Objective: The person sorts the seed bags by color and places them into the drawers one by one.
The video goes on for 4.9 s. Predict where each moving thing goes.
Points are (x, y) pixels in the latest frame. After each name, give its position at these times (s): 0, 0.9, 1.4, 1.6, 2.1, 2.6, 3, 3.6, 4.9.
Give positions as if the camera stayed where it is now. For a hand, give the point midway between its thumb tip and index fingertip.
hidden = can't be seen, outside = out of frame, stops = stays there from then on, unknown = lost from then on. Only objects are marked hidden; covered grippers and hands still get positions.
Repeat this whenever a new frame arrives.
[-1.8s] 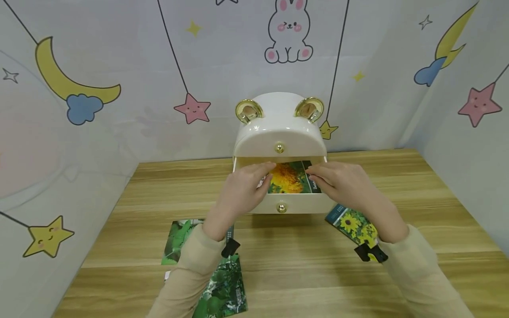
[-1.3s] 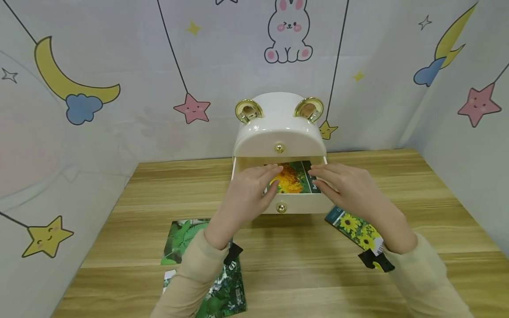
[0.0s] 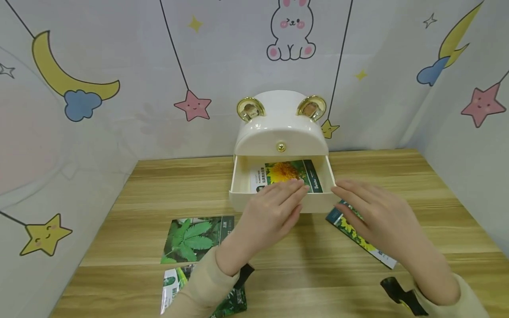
seed bag with yellow daisies: (360, 238) (360, 238) (360, 238) (360, 238) (360, 238) (360, 238) (360, 238) (360, 238) (363, 219)
left hand: (300, 196) (323, 216) (331, 223) (334, 224) (341, 228) (345, 233) (348, 231) (343, 228) (347, 233)
right hand: (329, 198) (348, 226) (353, 231) (352, 231) (355, 234) (362, 238) stops

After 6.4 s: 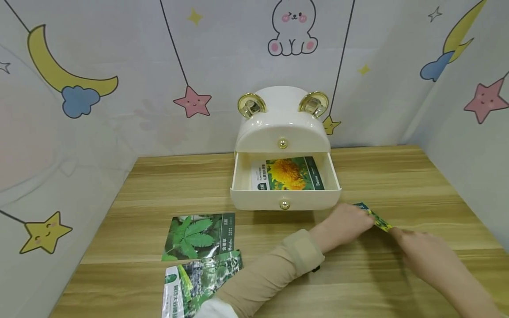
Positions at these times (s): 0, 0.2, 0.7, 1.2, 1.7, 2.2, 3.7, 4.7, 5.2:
seed bag with yellow daisies: (379, 222) (385, 226) (393, 228) (402, 228) (404, 223) (409, 212) (320, 178) (295, 176) (292, 178)
left hand: (358, 222) (361, 222) (365, 226) (370, 222) (374, 216) (381, 207) (300, 183) (273, 180) (268, 179)
right hand: (392, 246) (397, 246) (409, 246) (423, 243) (430, 239) (442, 232) (351, 190) (320, 187) (314, 183)

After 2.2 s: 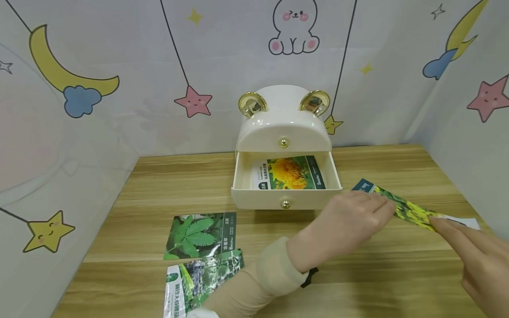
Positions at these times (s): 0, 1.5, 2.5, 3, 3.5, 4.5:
seed bag with yellow daisies: (411, 212) (320, 178) (296, 175) (292, 178) (292, 174) (287, 172)
left hand: (382, 207) (301, 182) (274, 180) (269, 179) (269, 176) (275, 170)
right hand: (444, 232) (352, 189) (321, 186) (315, 183) (312, 178) (301, 171)

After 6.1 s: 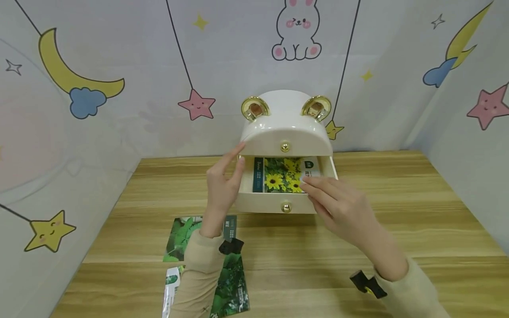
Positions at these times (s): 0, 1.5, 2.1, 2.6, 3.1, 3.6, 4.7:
white middle drawer with gold knob: (285, 200) (285, 200) (284, 198) (284, 197) (284, 196) (284, 194) (284, 187)
right hand: (299, 189) (279, 209) (278, 208) (277, 207) (276, 207) (278, 203) (278, 195)

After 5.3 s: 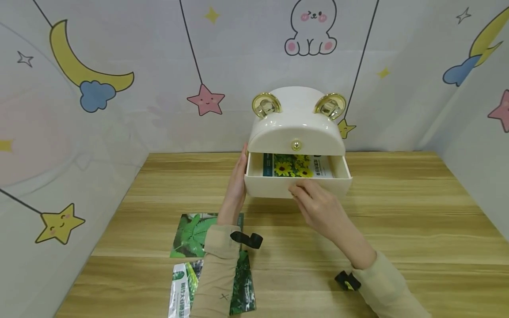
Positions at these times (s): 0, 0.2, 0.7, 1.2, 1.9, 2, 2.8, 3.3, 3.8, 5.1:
white middle drawer with gold knob: (294, 183) (294, 180) (292, 175) (292, 171) (293, 168) (293, 167) stops
right hand: (287, 192) (287, 189) (285, 182) (285, 178) (285, 175) (285, 175) (286, 172) (286, 171) stops

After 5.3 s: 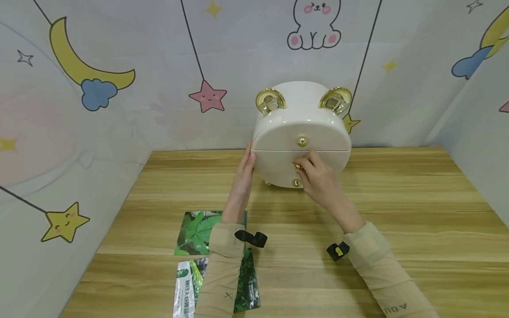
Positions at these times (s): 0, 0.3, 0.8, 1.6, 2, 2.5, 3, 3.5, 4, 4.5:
right hand: (290, 166) (290, 166) (290, 166) (295, 175) (292, 180) (290, 185) stops

